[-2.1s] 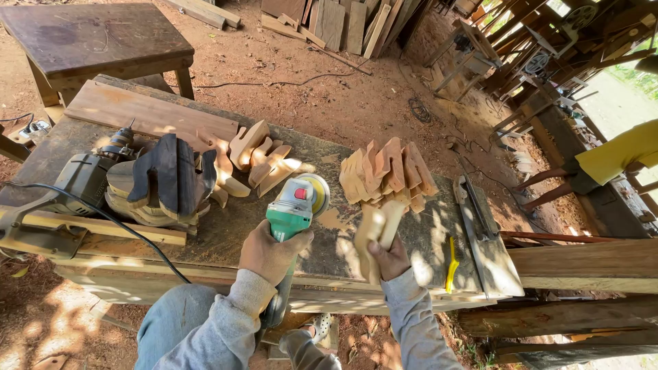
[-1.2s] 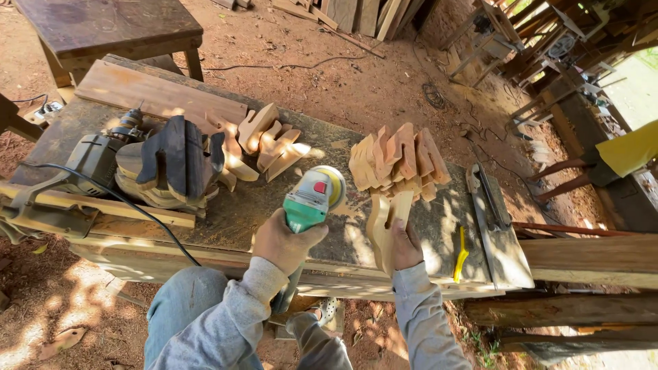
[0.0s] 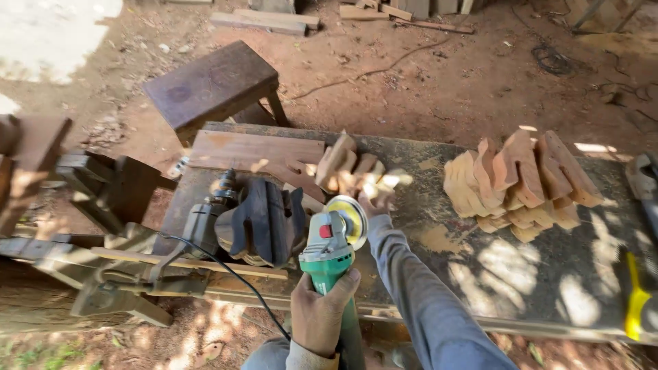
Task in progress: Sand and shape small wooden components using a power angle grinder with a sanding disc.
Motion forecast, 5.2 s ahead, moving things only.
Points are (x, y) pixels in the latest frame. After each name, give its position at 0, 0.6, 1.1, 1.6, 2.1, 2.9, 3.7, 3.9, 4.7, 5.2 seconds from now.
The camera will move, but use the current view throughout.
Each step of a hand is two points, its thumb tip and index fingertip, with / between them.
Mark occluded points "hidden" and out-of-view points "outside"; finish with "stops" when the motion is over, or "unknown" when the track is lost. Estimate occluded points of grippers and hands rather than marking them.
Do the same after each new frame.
green and gray angle grinder: (330, 259) (356, 274) (373, 269) (393, 276) (420, 293) (391, 275) (438, 288) (440, 290) (415, 281) (414, 274)
reddish notched wooden piece: (517, 168) (517, 176) (418, 266) (417, 279) (416, 281) (411, 282) (404, 278) (405, 279) (416, 271) (425, 273)
left hand: (353, 277)/(343, 270) (379, 298)/(366, 285) (401, 285)/(370, 282) (411, 298)/(378, 288) (443, 324)/(397, 303) (408, 301)/(376, 288) (451, 314)/(415, 296) (453, 315)/(417, 298) (426, 309)/(392, 274) (428, 299)/(394, 284)
right hand: (368, 193)/(384, 186) (495, 198)/(554, 197) (425, 294)/(457, 261) (415, 299)/(452, 276) (414, 305)/(450, 277) (414, 308)/(448, 279) (410, 309)/(439, 278) (411, 307)/(441, 278) (415, 295)/(450, 268) (422, 297)/(461, 272)

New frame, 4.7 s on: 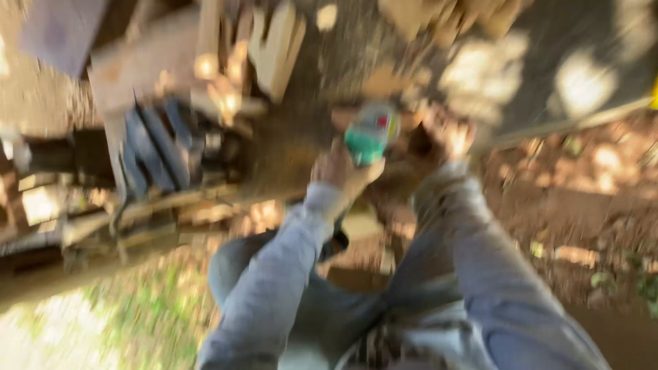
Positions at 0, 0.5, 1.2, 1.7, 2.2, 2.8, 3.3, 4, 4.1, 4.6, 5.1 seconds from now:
green and gray angle grinder: (367, 140) (351, 136) (274, 154) (255, 186) (275, 198) (279, 205) (299, 203) (263, 184) (272, 179) (344, 108) (351, 143)
reddish notched wooden piece: (389, 123) (389, 124) (374, 123) (370, 119) (371, 111) (373, 106) (375, 114) (367, 113) (369, 119) (378, 132) (384, 131)
left hand: (381, 165)/(346, 143) (368, 157)/(339, 154) (308, 165)/(288, 165) (299, 204)/(275, 196) (306, 222)/(291, 200) (310, 228)/(298, 209) (338, 222)/(314, 208) (313, 208)/(288, 194) (322, 193)/(292, 178) (357, 139)/(331, 130) (372, 165)/(341, 157)
right hand: (395, 149)/(421, 103) (395, 149)/(422, 106) (387, 145)/(413, 106) (383, 146)/(409, 93) (386, 140)/(413, 86) (388, 132)/(414, 82) (377, 140)/(397, 88) (382, 138)/(404, 86) (387, 135)/(410, 87) (390, 152)/(419, 111) (389, 161)/(418, 110)

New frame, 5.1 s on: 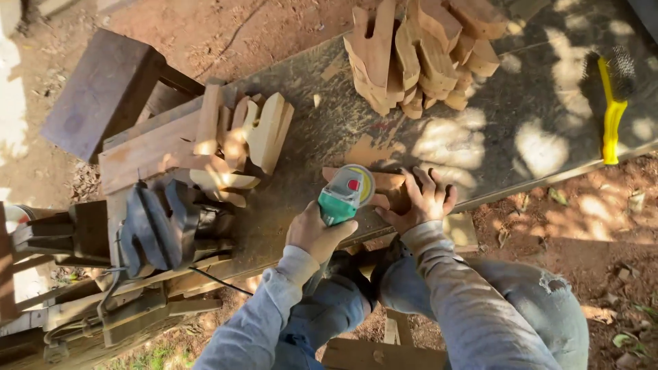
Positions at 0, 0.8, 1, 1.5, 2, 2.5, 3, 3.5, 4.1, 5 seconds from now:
green and gray angle grinder: (340, 202) (354, 207) (347, 205) (320, 194) (353, 192) (374, 190) (360, 191) (339, 193) (330, 194) (350, 205)
left hand: (359, 223)/(333, 215) (367, 231)/(339, 224) (362, 226)/(335, 219) (342, 214)/(317, 210) (371, 216)/(342, 210) (387, 216)/(360, 208) (373, 213)/(349, 206) (355, 215)/(328, 211) (347, 215)/(322, 212) (365, 228)/(337, 221)

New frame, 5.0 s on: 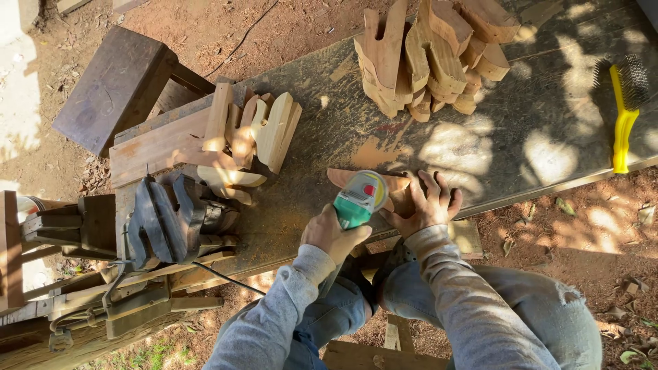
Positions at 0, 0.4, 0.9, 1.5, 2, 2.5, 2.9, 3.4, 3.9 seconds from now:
green and gray angle grinder: (356, 207) (367, 196) (382, 194) (286, 184) (319, 191) (334, 197) (344, 197) (368, 198) (376, 203)
left hand: (369, 229)/(343, 222) (383, 220)/(355, 210) (393, 218)/(367, 209) (308, 200)/(287, 208) (334, 219)/(317, 212) (347, 218)/(326, 212) (361, 221)/(332, 212) (387, 221)/(359, 211) (386, 229)/(360, 219)
right hand: (385, 216)/(409, 172) (384, 217)/(407, 172) (386, 215)/(408, 172) (398, 184)/(411, 193) (386, 216)/(414, 162) (387, 220)/(406, 179) (386, 217)/(408, 180) stops

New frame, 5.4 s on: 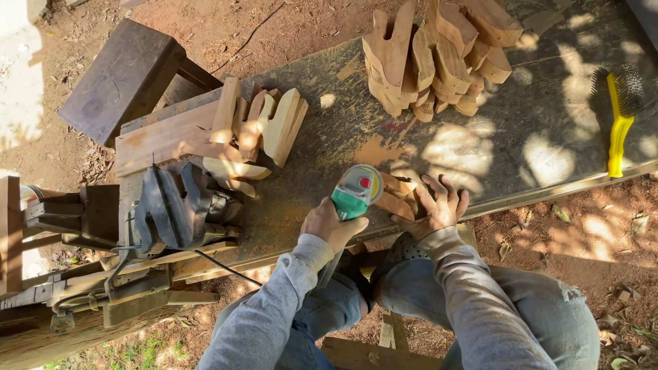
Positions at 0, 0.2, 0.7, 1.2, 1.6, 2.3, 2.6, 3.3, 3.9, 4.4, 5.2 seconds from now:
green and gray angle grinder: (352, 199) (343, 198) (361, 196) (381, 197) (383, 210) (377, 210) (361, 198) (314, 169) (353, 185) (359, 191) (353, 188)
reddish notched wooden piece: (387, 195) (385, 194) (387, 197) (377, 193) (375, 191) (377, 190) (391, 192) (392, 191) (423, 167) (409, 170) (424, 168)
left hand: (367, 220)/(339, 213) (359, 217)/(332, 213) (379, 215)/(351, 207) (395, 221)/(368, 209) (396, 233)/(368, 220) (388, 233)/(362, 222) (374, 219)/(348, 211) (339, 183)/(327, 189) (370, 204)/(366, 207) (377, 211)/(367, 210) (373, 205)/(363, 204)
right hand: (392, 214)/(413, 181) (391, 218)/(412, 180) (390, 219)/(411, 181) (389, 221)/(412, 181) (392, 217)/(412, 179) (398, 211)/(414, 182) (394, 213)/(415, 179) (396, 204)/(409, 183) (430, 185)/(431, 163) (427, 187)/(430, 166) (430, 186)/(434, 162)

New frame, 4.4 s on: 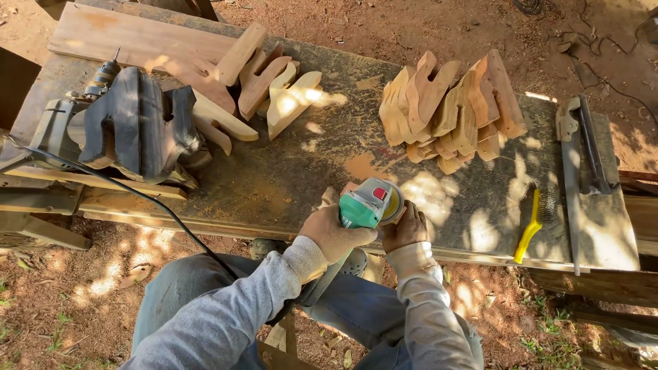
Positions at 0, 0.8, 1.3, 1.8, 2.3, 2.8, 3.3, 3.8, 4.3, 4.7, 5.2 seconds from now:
green and gray angle grinder: (363, 209) (356, 202) (365, 208) (352, 203) (370, 206) (361, 202) (352, 194) (363, 202) (359, 203) (349, 197) (324, 187)
left hand: (376, 235)/(358, 228) (374, 228)/(353, 221) (374, 240)/(349, 227) (361, 230)/(335, 216) (383, 237)/(366, 228) (370, 231)/(347, 219) (360, 227)/(334, 214) (384, 231)/(365, 224) (370, 233)/(346, 220) (365, 226)/(338, 214) (348, 215)/(323, 213)

